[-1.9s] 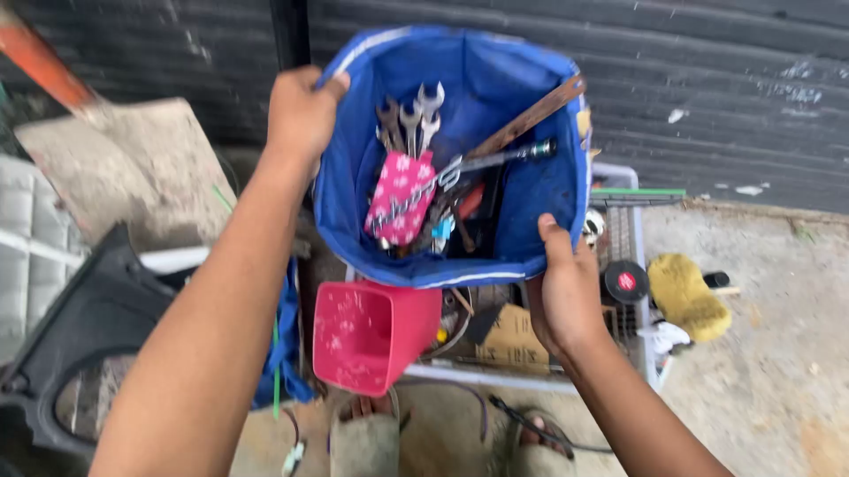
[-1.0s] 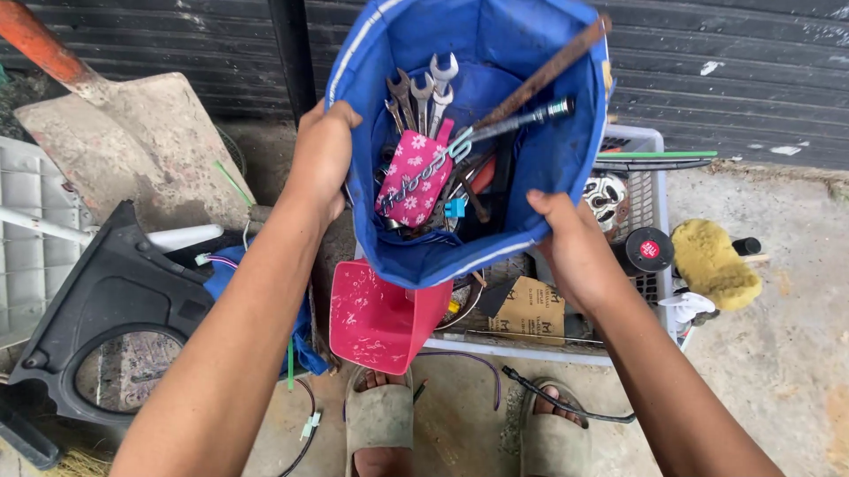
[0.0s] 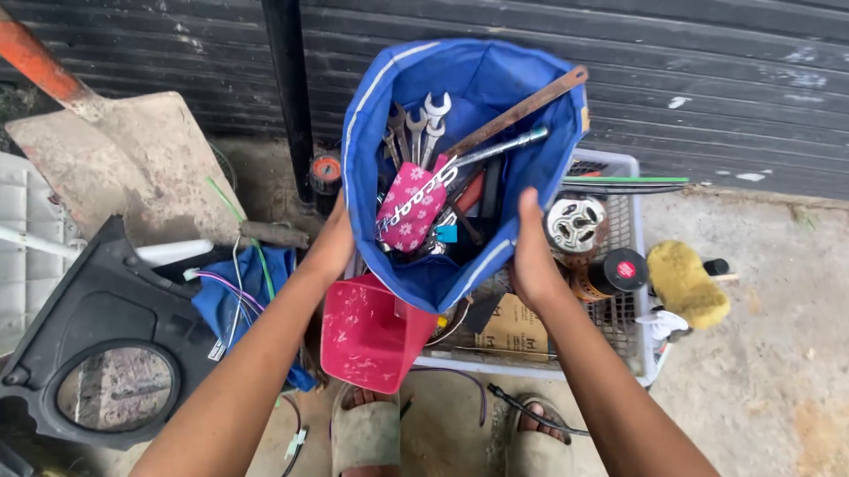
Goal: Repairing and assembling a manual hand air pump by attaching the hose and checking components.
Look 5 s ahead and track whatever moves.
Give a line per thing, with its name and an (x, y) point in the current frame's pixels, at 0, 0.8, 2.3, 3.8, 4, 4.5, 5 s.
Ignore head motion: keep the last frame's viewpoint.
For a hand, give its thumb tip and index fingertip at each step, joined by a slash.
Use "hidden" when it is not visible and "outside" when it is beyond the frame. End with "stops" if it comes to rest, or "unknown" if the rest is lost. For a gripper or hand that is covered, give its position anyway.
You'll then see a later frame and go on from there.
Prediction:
blue fabric tool bag: (458, 172) (446, 157) (442, 221) stops
purple wire: (467, 378) (467, 378) hidden (630, 323) (650, 325) (782, 244) hidden
red and black cable with white connectors: (296, 435) (296, 435) (282, 443) (295, 445) (293, 440) (321, 430) (318, 430)
left hand: (349, 184)/(367, 179) (348, 213)/(347, 197) outside/(272, 453) (297, 472)/(289, 463) (288, 464)/(286, 445) (309, 460)/(315, 445) (305, 461)/(307, 441)
right hand: (541, 191)/(511, 183) (559, 214)/(519, 193) (468, 437)/(466, 400) (649, 403)/(641, 394) (685, 415)/(688, 407) (839, 325)/(842, 309) (625, 322)/(659, 294)

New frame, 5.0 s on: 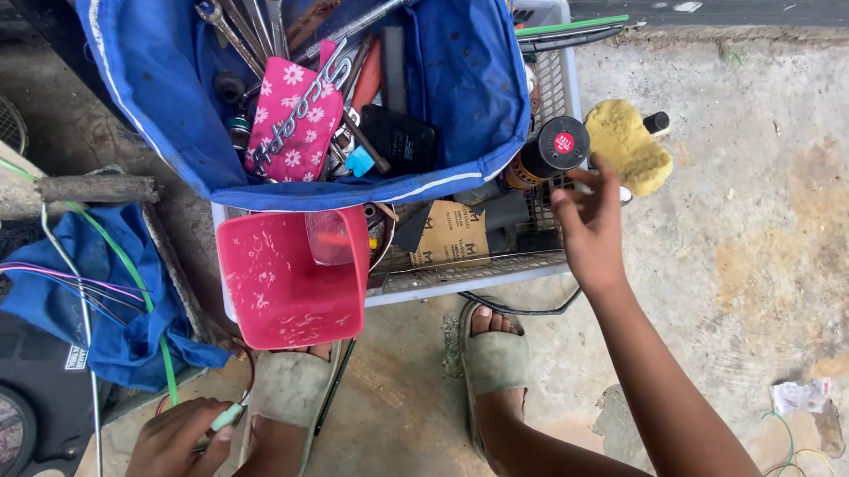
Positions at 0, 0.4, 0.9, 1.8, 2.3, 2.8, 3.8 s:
purple wire: hidden hidden hidden hidden outside (344, 89) (344, 89)
red and black cable with white connectors: (244, 391) (191, 418) (157, 423) (139, 401) (134, 439) (129, 476) outside
pink and purple wire harness: (73, 280) (73, 280) (73, 280) (73, 280) (73, 280) (73, 280) (23, 286)
left hand: (232, 431)/(228, 410) (182, 438)/(182, 421) (129, 430)/(130, 404) (125, 390)/(119, 370) (110, 415)/(100, 396) (108, 457)/(93, 437) (79, 296)/(65, 307)
right hand: (559, 195)/(591, 156) (581, 181)/(579, 177) (521, 209)/(527, 205) unknown

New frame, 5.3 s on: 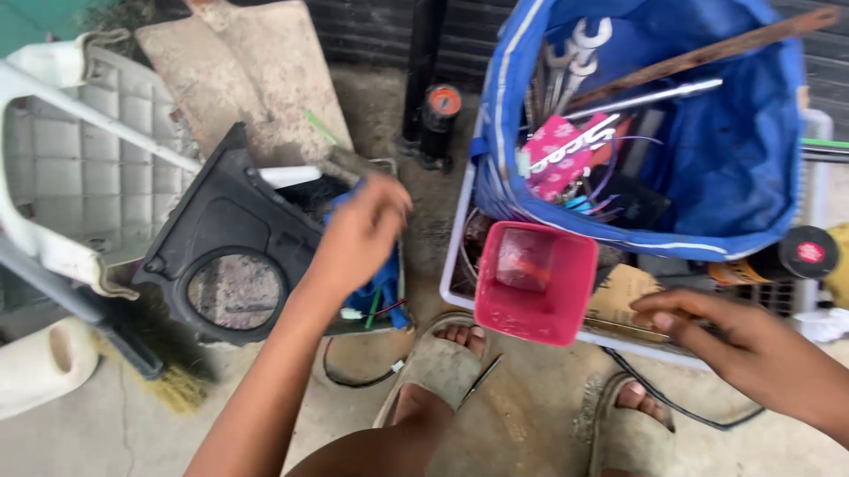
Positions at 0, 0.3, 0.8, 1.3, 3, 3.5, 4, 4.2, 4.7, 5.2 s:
red and black cable with white connectors: (345, 378) (348, 378) (403, 312) hidden hidden hidden hidden hidden (728, 173) (728, 173)
green, yellow and black wire bundle: hidden hidden hidden hidden outside outside outside hidden (727, 97) (655, 117)
left hand: (399, 212)/(400, 209) (387, 324)/(376, 316) (371, 353)/(317, 335) unknown
right hand: (664, 326)/(639, 311) (658, 332)/(634, 320) (616, 315)/(589, 287) (600, 340)/(553, 215) outside outside unknown

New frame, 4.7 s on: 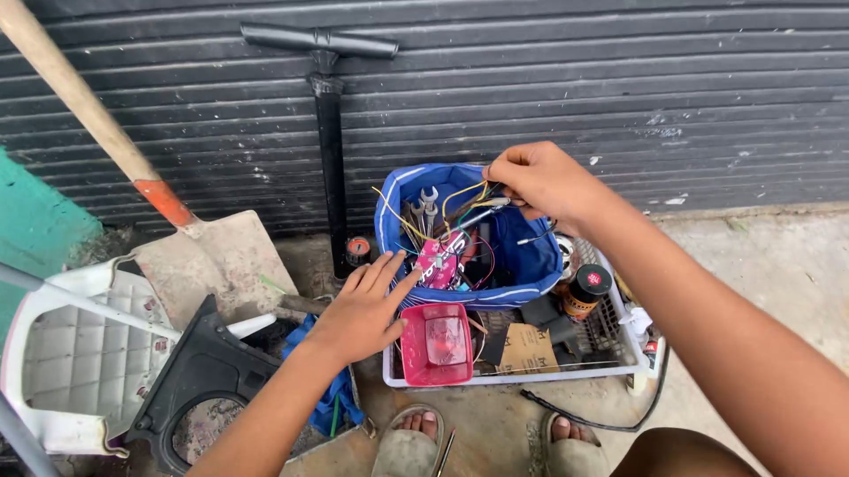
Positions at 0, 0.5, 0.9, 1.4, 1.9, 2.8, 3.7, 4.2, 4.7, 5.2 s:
blue fabric tool bag: (467, 235) (467, 235) (451, 227) (447, 229) (440, 220) (423, 223) (426, 227) (424, 231) (416, 235) (423, 239)
green, yellow and black wire bundle: (458, 209) (453, 223) (438, 231) stops
left hand: (404, 325)/(419, 268) (424, 297)/(424, 276) (411, 292)/(416, 287) (402, 276)/(400, 278) (388, 251)/(377, 215) (401, 255)/(391, 244) (409, 282)/(406, 260) (424, 286)/(407, 259) (418, 284)/(397, 265) (424, 283)/(404, 269)
right hand: (489, 165)/(488, 182) (460, 178)/(475, 176) (448, 260)/(450, 255) (520, 214)/(524, 225) (537, 233)/(546, 225) (443, 251)/(450, 236) (440, 262)/(457, 243) (463, 259)/(480, 250) (648, 286)/(682, 279) (634, 293)/(657, 282)

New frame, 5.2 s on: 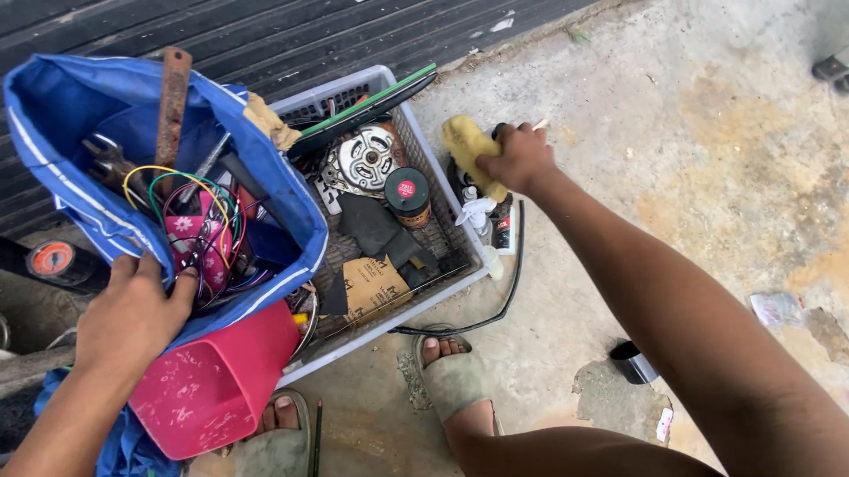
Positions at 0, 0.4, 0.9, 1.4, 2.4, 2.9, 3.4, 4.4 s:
blue fabric tool bag: (172, 199) (172, 192) (173, 190) (167, 186) (187, 212) (193, 221) (171, 215) (187, 202)
yellow sponge: (472, 154) (475, 115) (496, 131) (481, 160) (445, 255) (366, 301) (385, 292) (385, 292)
blue scrub brush: hidden (470, 158) (470, 158) (450, 132) (399, 269) (360, 281) (348, 284) (348, 284)
black container of bottles: (471, 186) (471, 186) (471, 186) (471, 186) (471, 186) (471, 186) (471, 186) (499, 169)
left hand: (190, 274)/(153, 262) (172, 276)/(141, 271) (175, 273)/(137, 269) (174, 273)/(133, 268) (164, 282)/(122, 268) (169, 286)/(120, 270) (174, 281)/(123, 264) (196, 285)/(134, 283)
right hand: (477, 165)/(499, 140) (490, 126)/(496, 104) (515, 130)/(519, 113) (477, 180)/(500, 166) (462, 269)/(445, 243) (393, 304)/(359, 267) (494, 136)/(497, 155) (522, 182)/(509, 172)

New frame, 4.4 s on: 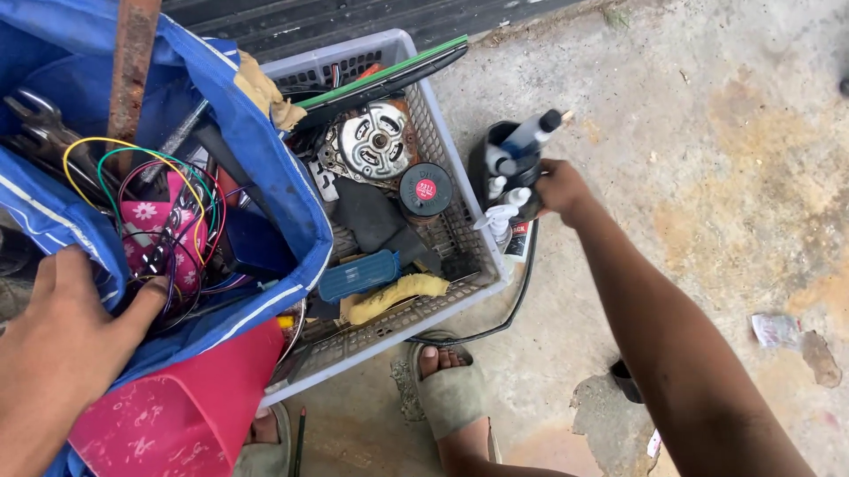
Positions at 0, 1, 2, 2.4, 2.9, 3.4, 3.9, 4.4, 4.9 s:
blue fabric tool bag: (153, 186) (5, 234) outside outside outside (6, 280) (37, 269) outside outside
black container of bottles: (511, 166) (370, 185) (348, 216) (354, 229) (356, 237) (365, 231) (348, 265) (354, 272) (340, 276)
left hand: (161, 287)/(82, 282) outside outside outside outside outside outside outside (326, 376)/(344, 323)
right hand: (537, 185)/(524, 172) (400, 203)/(392, 196) (380, 217)/(358, 197) (396, 231)/(370, 212) (381, 238)/(367, 220) (389, 238)/(383, 242) (380, 249)/(370, 224) (381, 254)/(371, 225) (377, 285)/(367, 250)

